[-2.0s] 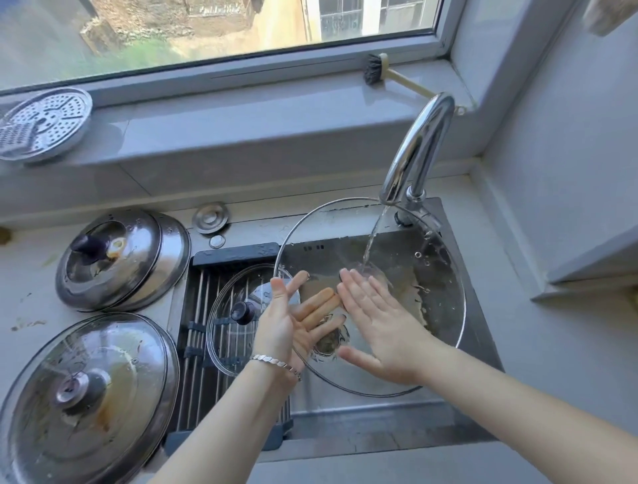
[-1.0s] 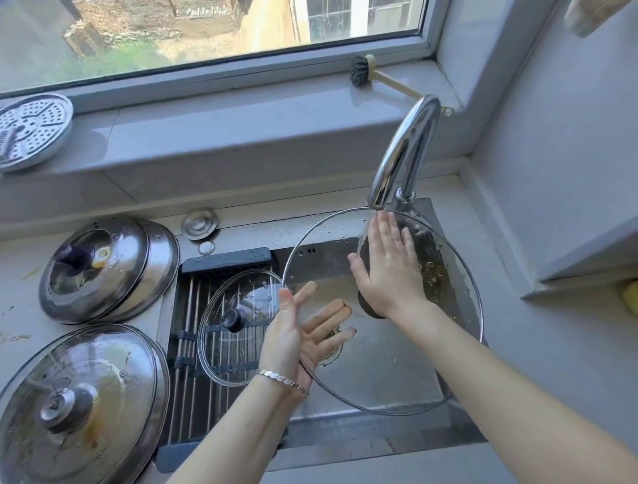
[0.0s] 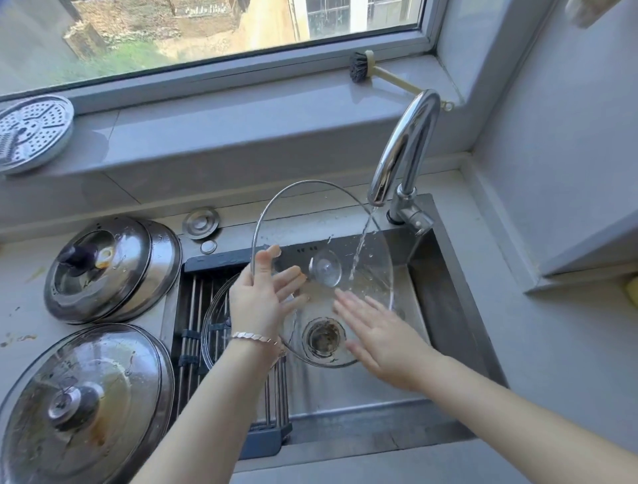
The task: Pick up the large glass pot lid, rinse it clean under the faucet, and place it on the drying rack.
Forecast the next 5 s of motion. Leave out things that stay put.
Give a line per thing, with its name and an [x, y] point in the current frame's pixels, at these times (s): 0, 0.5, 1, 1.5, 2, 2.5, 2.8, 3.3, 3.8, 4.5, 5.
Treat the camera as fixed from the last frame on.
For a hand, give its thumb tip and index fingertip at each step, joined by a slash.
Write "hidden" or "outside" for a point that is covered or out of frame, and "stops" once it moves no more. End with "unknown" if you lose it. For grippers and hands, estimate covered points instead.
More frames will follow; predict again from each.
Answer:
large glass lid with steel knob: [322, 272] [330, 277] [365, 315] [330, 305] [383, 317] [354, 265] [346, 328] [357, 312] [360, 328] [343, 264] [362, 294]
left hand: [263, 243]/[283, 245] [256, 247]/[280, 248] [283, 275]/[310, 278] [266, 259]/[286, 265] [296, 312]/[310, 322] [268, 283]/[283, 297] [276, 285]/[283, 293] [319, 287]/[332, 298] [266, 292]/[290, 306] [255, 274]/[276, 280] [269, 293]/[282, 323]
right hand: [345, 341]/[332, 296] [359, 274]/[386, 248] [317, 272]/[348, 229] [379, 280]/[379, 267] [437, 259]/[436, 276] [439, 223]/[427, 228] [389, 307]/[384, 316] [373, 316]/[372, 312] [417, 300]/[415, 310] [423, 220]/[403, 243] [432, 222]/[419, 252]

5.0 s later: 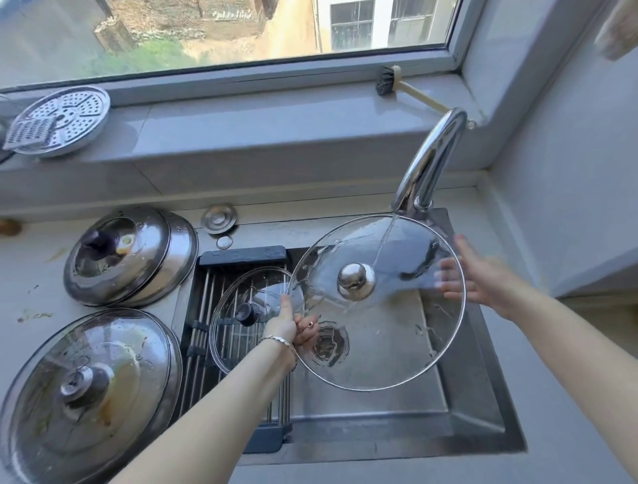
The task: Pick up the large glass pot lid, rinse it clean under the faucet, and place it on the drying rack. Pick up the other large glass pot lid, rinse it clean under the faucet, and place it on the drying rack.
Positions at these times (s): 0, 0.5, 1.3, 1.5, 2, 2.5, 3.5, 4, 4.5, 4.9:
large glass lid with steel knob: [375, 299] [329, 292] [314, 302] [308, 303] [260, 306] [291, 331] [274, 349] [265, 350] [254, 355] [254, 355]
large dark-rimmed glass lid with wire loop knob: [86, 393] [86, 393] [86, 393] [86, 393] [86, 393] [86, 393] [84, 398] [84, 381] [225, 359] [397, 320]
left hand: [283, 292]/[295, 321] [234, 265]/[253, 296] [298, 243]/[277, 290] [289, 247]/[263, 295] [163, 251]/[179, 304] [157, 364]/[165, 366] [93, 351]/[70, 342] [54, 366]/[44, 384] [170, 299]/[151, 326] [425, 412]/[362, 323]
right hand: [449, 235]/[433, 263] [417, 225]/[414, 222] [381, 324]/[383, 304] [353, 338]/[353, 306] [259, 334]/[266, 305] [234, 341]/[239, 320] [217, 334]/[225, 319] [198, 363]/[203, 358] [246, 307]/[239, 311] [404, 300]/[400, 312]

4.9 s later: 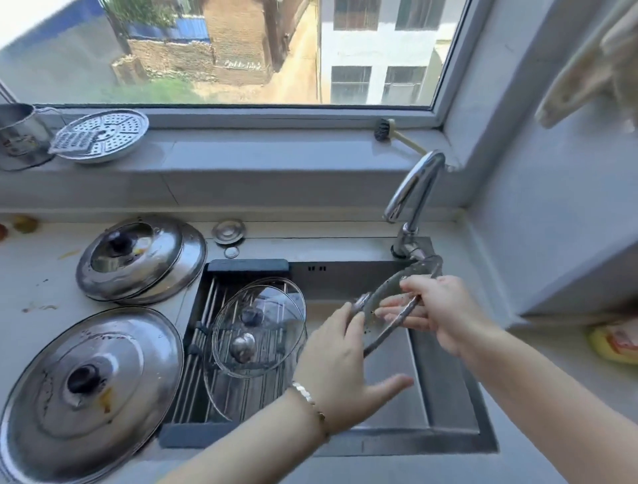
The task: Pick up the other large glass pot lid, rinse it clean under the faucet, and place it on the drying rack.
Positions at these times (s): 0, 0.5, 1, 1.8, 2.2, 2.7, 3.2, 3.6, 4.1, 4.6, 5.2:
large dark-rimmed glass lid with wire loop knob: [391, 306] [360, 297] [342, 296] [359, 299] [383, 312] [373, 302] [363, 294] [356, 294] [349, 266] [350, 270] [399, 315]
left hand: [413, 365]/[362, 309] [332, 270]/[336, 291] [301, 269]/[312, 279] [313, 270]/[323, 283] [318, 263]/[335, 294] [306, 262]/[330, 288] [301, 258]/[322, 285] [297, 260]/[315, 286] [283, 252]/[308, 273] [287, 255]/[310, 275] [319, 271]/[342, 297]
right hand: [397, 289]/[394, 297] [413, 252]/[400, 265] [408, 251]/[408, 271] [411, 255]/[428, 262] [343, 278]/[346, 248] [334, 327]/[327, 287] [375, 334]/[372, 288] [361, 338]/[359, 294] [360, 328]/[359, 295] [366, 346]/[360, 311] [354, 285]/[358, 244]

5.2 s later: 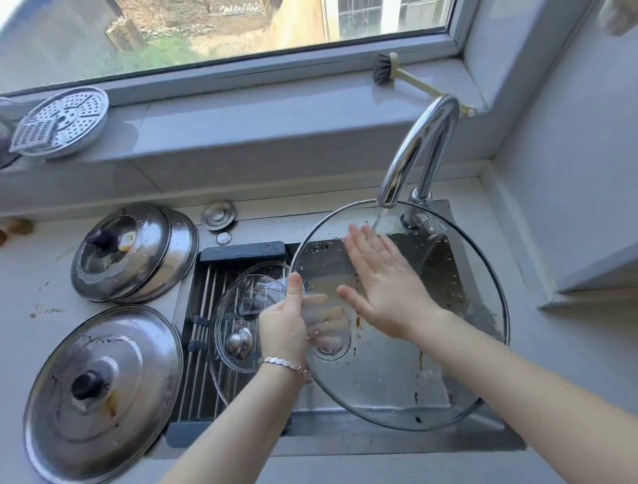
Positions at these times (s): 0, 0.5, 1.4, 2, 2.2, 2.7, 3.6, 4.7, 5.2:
large dark-rimmed glass lid with wire loop knob: [399, 314] [398, 324] [343, 303] [383, 295] [400, 318] [378, 330] [366, 301] [351, 282] [331, 262]
left hand: [298, 270]/[328, 298] [299, 281]/[326, 313] [315, 250]/[314, 289] [343, 292]/[348, 304] [347, 273]/[332, 305] [361, 300]/[373, 316] [316, 255]/[339, 281] [306, 256]/[328, 276] [260, 240]/[293, 254]
right hand: [338, 288]/[346, 231] [304, 306]/[313, 251] [415, 323]/[421, 344] [392, 322]/[373, 312] [423, 297]/[396, 300] [379, 285]/[347, 270] [345, 226]/[361, 197] [397, 222]/[405, 247] [304, 317]/[306, 270]

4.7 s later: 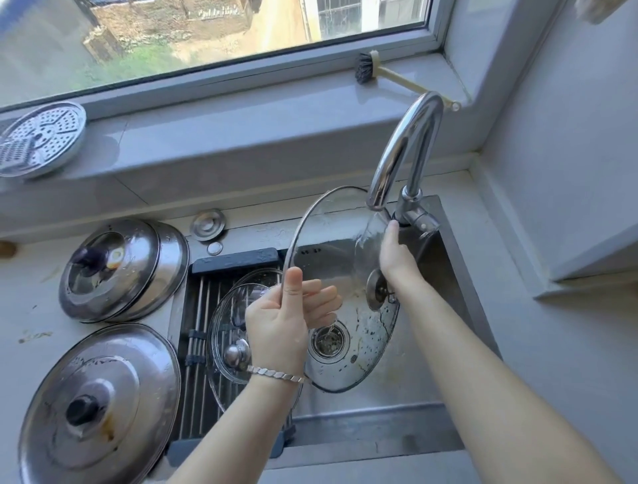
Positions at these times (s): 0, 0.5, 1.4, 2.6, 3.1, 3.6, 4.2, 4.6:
large dark-rimmed glass lid with wire loop knob: [345, 289] [323, 269] [318, 265] [356, 303] [352, 290] [381, 302] [341, 276] [350, 331]
left hand: [296, 267]/[321, 285] [249, 251]/[285, 264] [229, 254]/[271, 265] [277, 274]/[305, 291] [269, 263]/[302, 283] [284, 297]/[316, 314] [251, 276]/[269, 299] [292, 266]/[305, 285]
right hand: [388, 223]/[398, 246] [299, 328]/[299, 279] [353, 269]/[392, 251] [303, 347]/[299, 296] [414, 273]/[424, 255] [434, 238]/[443, 257] [420, 250]/[411, 256] [412, 308]/[390, 343]

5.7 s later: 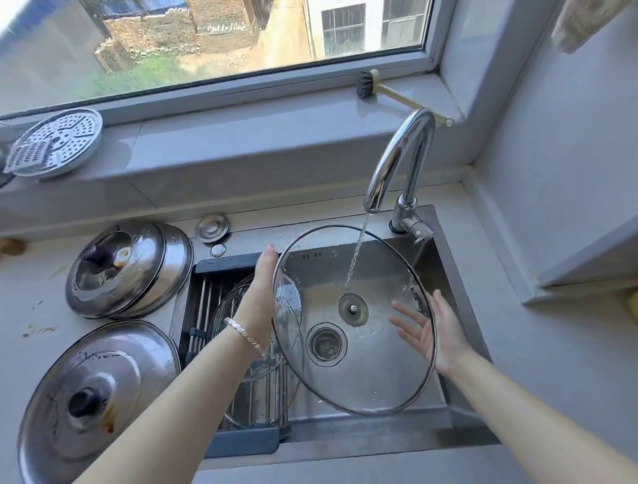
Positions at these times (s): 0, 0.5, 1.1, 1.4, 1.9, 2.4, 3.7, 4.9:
large dark-rimmed glass lid with wire loop knob: [354, 318] [400, 291] [336, 306] [321, 289] [331, 306] [320, 285] [338, 337] [243, 334]
left hand: [274, 245]/[289, 241] [302, 299]/[334, 303] [260, 262]/[277, 259] [240, 275]/[258, 267] [246, 300]/[256, 299] [308, 260]/[298, 267] [307, 352]/[267, 363] [163, 374]/[159, 377]
right hand: [433, 289]/[414, 288] [427, 186]/[415, 194] [416, 269]/[395, 280] [426, 235]/[418, 242] [395, 251]/[397, 236] [345, 313]/[342, 303] [340, 279]/[338, 271] [272, 301]/[299, 299]

